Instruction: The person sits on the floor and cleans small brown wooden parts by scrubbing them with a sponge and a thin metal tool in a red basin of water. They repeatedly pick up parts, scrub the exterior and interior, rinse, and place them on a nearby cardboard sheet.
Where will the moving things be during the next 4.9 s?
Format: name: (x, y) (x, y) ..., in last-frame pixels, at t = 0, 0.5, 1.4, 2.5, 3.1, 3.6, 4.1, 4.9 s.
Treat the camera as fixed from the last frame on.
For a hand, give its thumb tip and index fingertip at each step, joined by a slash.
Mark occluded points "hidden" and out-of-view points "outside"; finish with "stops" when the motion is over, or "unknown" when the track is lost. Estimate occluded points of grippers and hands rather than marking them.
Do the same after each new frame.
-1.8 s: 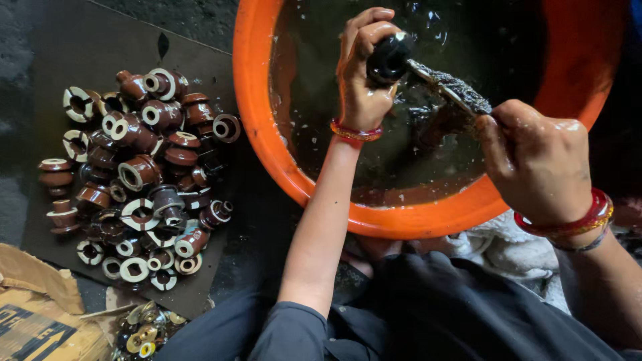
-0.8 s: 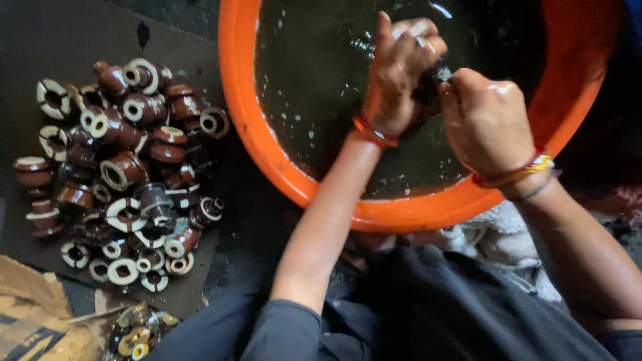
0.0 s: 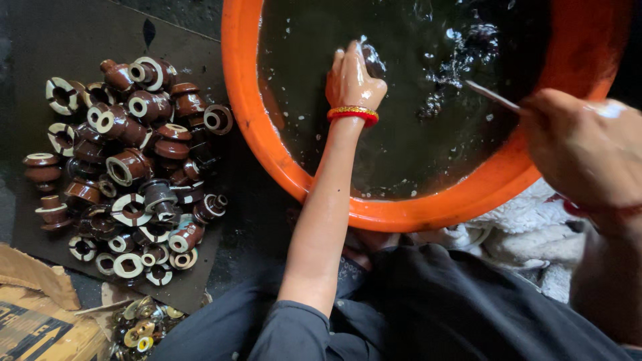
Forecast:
brown glazed ceramic part: (370, 60) (389, 72) (377, 55) (407, 57) (433, 100) (399, 77) (415, 95) (406, 71)
thin metal tool: (496, 97) (451, 112) (439, 105) (475, 86) (561, 103) (471, 77) (443, 68) (444, 103)
steel wool scrubber: (446, 82) (439, 91) (404, 87) (441, 81) (494, 88) (433, 47) (423, 30) (434, 61)
left hand: (366, 72)/(358, 43) (382, 88)/(387, 66) (384, 79)/(380, 44) (405, 71)/(408, 37) (429, 119)/(434, 82) (409, 112)/(413, 67) (417, 109)/(435, 77) (403, 80)/(416, 49)
right hand: (531, 108)/(541, 106) (475, 125)/(474, 120) (477, 111)/(464, 112) (506, 103)/(517, 104) (587, 116)/(572, 125) (509, 97)/(515, 97) (457, 80)/(445, 83) (465, 128)/(461, 127)

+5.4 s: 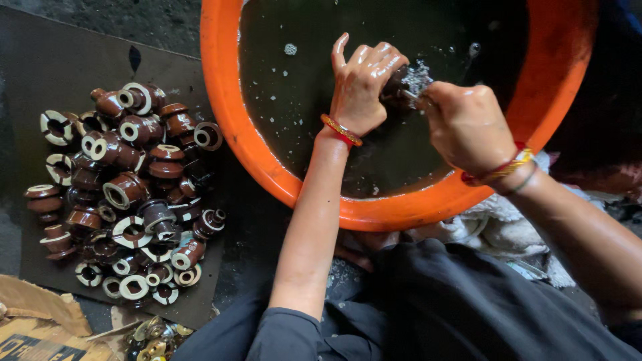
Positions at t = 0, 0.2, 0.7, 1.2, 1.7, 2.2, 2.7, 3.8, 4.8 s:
brown glazed ceramic part: (395, 82) (389, 91) (378, 45) (335, 60) (342, 55) (345, 53) (344, 46) (305, 42) (319, 36)
thin metal tool: (412, 96) hidden hidden hidden hidden hidden hidden (445, 84) hidden
steel wool scrubber: (415, 82) (408, 89) (395, 75) (360, 70) (370, 68) (375, 69) (371, 62) (416, 102) hidden
left hand: (378, 88)/(402, 66) (373, 89)/(396, 68) (371, 71)/(372, 19) (320, 40)/(333, 37) (337, 28)/(337, 35) (333, 25)/(334, 24) (338, 22)/(334, 14) (269, 39)/(297, 11) (286, 30)/(308, 6)
right hand: (423, 102)/(423, 105) (422, 116)/(424, 113) (408, 79)/(407, 63) (363, 80)/(360, 81) (360, 92)/(362, 87) (367, 96)/(369, 84) (371, 93)/(373, 87) (454, 96)/(471, 97) (451, 104)/(396, 58)

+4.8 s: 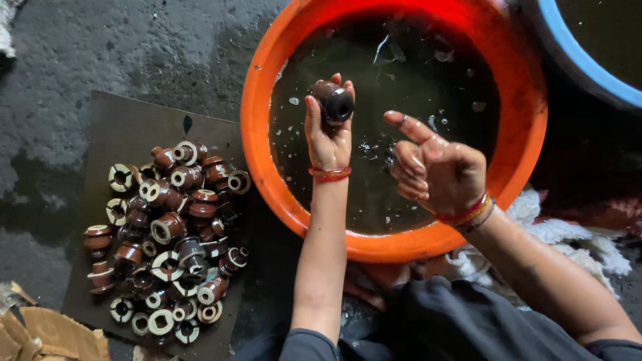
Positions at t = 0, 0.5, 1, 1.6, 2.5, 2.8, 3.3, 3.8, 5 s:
brown glazed ceramic part: (332, 102) (330, 121) (360, 112) (366, 109) (340, 102) (348, 109) (368, 112) (368, 109) (351, 113)
left hand: (305, 100)/(323, 81) (340, 99)/(317, 102) (336, 96)/(360, 98) (358, 93)/(351, 90) (309, 100)/(341, 82) (326, 101)/(338, 97) (358, 96)/(356, 93) (364, 91)/(359, 92) (338, 96)/(350, 102)
right hand: (438, 149)/(391, 116) (399, 73)/(392, 76) (382, 135)/(369, 116) (401, 138)/(378, 112) (439, 84)/(436, 89) (419, 62)/(418, 64) (404, 110)/(402, 83) (424, 112)/(428, 80) (419, 107)/(423, 101)

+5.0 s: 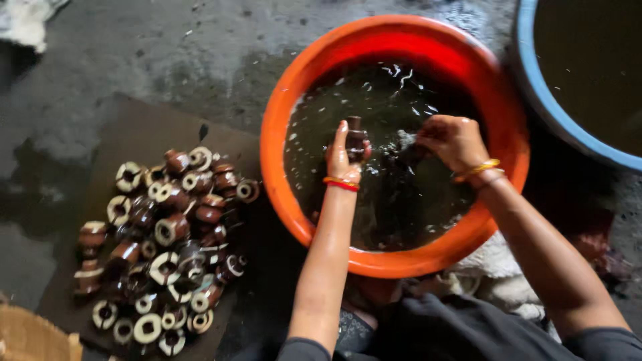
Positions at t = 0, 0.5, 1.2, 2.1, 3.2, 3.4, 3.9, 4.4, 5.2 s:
brown glazed ceramic part: (353, 140) (353, 142) (342, 132) (355, 146) (369, 154) (369, 149) (367, 148) (368, 144) (355, 133)
thin metal tool: hidden hidden (370, 135) (371, 126) (376, 115) (379, 126) (364, 126) (365, 123) (391, 123)
steel wool scrubber: (407, 145) (397, 150) (381, 158) (380, 143) hidden hidden hidden hidden (376, 140)
left hand: (342, 124)/(353, 130) (344, 126)/(352, 130) (318, 126)/(331, 127) (340, 134)/(348, 131) (365, 137)/(366, 139) (376, 149)/(369, 140) (364, 134)/(361, 134) (351, 127)/(362, 126) (355, 138)/(349, 119)
right hand: (417, 141)/(420, 136) (402, 166)/(403, 163) (384, 147)/(391, 145) (376, 148)/(379, 139) (391, 145)/(387, 128) (394, 153)/(397, 105) (381, 149)/(383, 136) (383, 139)/(386, 135) (418, 159)/(407, 140)

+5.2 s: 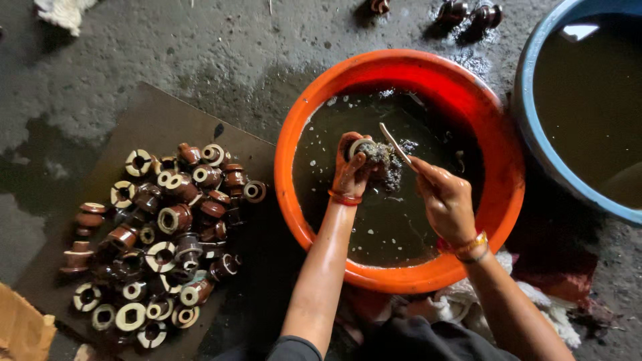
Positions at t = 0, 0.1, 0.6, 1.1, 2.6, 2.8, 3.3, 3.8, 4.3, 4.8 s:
brown glazed ceramic part: (361, 152) (362, 152) (357, 150) (351, 155) (364, 157) (369, 160) (373, 159) (373, 152) (336, 154) (350, 154)
thin metal tool: (397, 146) (392, 160) (382, 176) (383, 181) (376, 173) (380, 179) (376, 186) (372, 193) stops
steel wool scrubber: (381, 160) (383, 157) (379, 157) (370, 162) (372, 164) (376, 168) (376, 171) stops
left hand: (361, 157)/(357, 139) (360, 155)/(355, 136) (360, 163)/(350, 130) (358, 146)/(349, 137) (357, 141)/(349, 142) (360, 145)/(355, 145) (367, 143)/(366, 146) (382, 151)/(368, 142) (339, 137)/(342, 143) (335, 135)/(342, 138)
right hand: (420, 184)/(411, 164) (419, 189)/(414, 174) (406, 200)/(403, 192) (405, 203)/(400, 199) (379, 176)/(385, 180) (384, 191)/(390, 192) (374, 179)/(386, 169) (383, 174)/(392, 152) (386, 229)/(382, 210) (388, 218)/(384, 207)

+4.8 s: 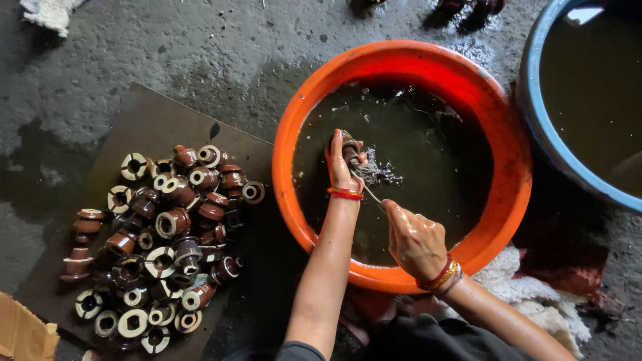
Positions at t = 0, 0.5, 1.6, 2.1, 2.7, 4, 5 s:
brown glazed ceramic part: (350, 150) (354, 148) (355, 145) (366, 145) (364, 157) stops
thin metal tool: (373, 196) (373, 183) (365, 167) hidden hidden hidden hidden
steel wool scrubber: (375, 170) (376, 173) (381, 163) (391, 162) (397, 169) (386, 162) (388, 166)
left hand: (335, 131)/(342, 135) (342, 134)/(345, 138) (336, 131)/(356, 134) (343, 134)/(367, 124) (374, 139)/(366, 141) (368, 137)/(361, 136) (365, 139)/(358, 140)
right hand: (391, 215)/(386, 204) (394, 210)/(388, 197) (371, 175)/(366, 182) (375, 168)/(372, 161) (377, 183)/(384, 186) (371, 178)/(374, 190) (371, 179)/(371, 178)

